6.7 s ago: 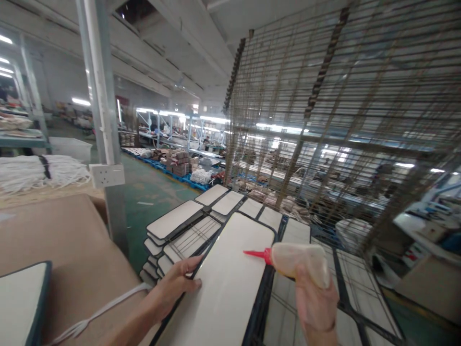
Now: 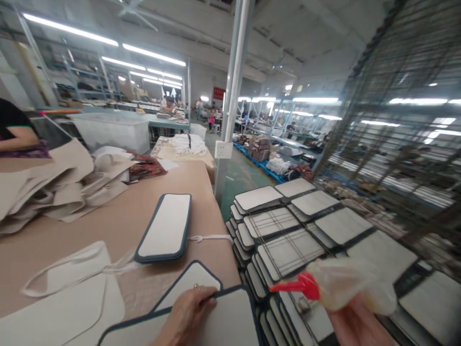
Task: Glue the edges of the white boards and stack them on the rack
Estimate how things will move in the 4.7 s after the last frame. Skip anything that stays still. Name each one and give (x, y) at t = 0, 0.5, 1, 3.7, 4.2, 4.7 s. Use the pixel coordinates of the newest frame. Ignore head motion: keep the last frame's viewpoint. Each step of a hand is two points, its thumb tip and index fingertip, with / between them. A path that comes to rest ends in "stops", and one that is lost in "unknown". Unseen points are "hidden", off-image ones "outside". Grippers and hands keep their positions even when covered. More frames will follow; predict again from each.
glue bottle with red nozzle: (342, 284) outside outside hidden hidden outside
white board with dark trim: (189, 329) (237, 307) outside (225, 341) (220, 334) (244, 329)
left hand: (211, 298)/(217, 297) (293, 314)/(298, 321) outside (290, 281)/(273, 283) (272, 262)/(255, 268) (260, 262)/(248, 263)
right hand: (348, 287)/(342, 271) outside outside unknown

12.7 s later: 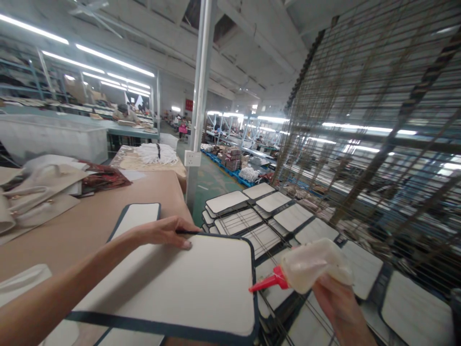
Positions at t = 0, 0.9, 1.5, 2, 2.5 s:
glue bottle with red nozzle: (310, 266) (315, 276) (320, 280) (310, 268) (297, 260)
white board with dark trim: (173, 284) (163, 284) (163, 280) (180, 280) (182, 284)
left hand: (194, 250)/(207, 246) (187, 247)/(199, 246) (184, 241)/(197, 238) (191, 249)/(200, 242) (188, 254)/(195, 251)
right hand: (317, 268)/(313, 241) (318, 277)/(315, 245) (314, 296)/(329, 286) (306, 278)/(320, 269) (300, 260)/(310, 253)

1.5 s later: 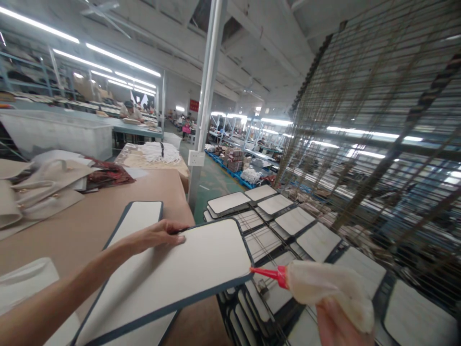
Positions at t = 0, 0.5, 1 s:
glue bottle with red nozzle: (323, 285) (312, 273) (299, 265)
white board with dark trim: (166, 279) (182, 279) (184, 283)
left hand: (187, 241)/(200, 237) (193, 248)/(202, 242) (191, 253)/(197, 251)
right hand: (316, 301)/(332, 292) (308, 283)/(323, 274) (303, 264)/(312, 258)

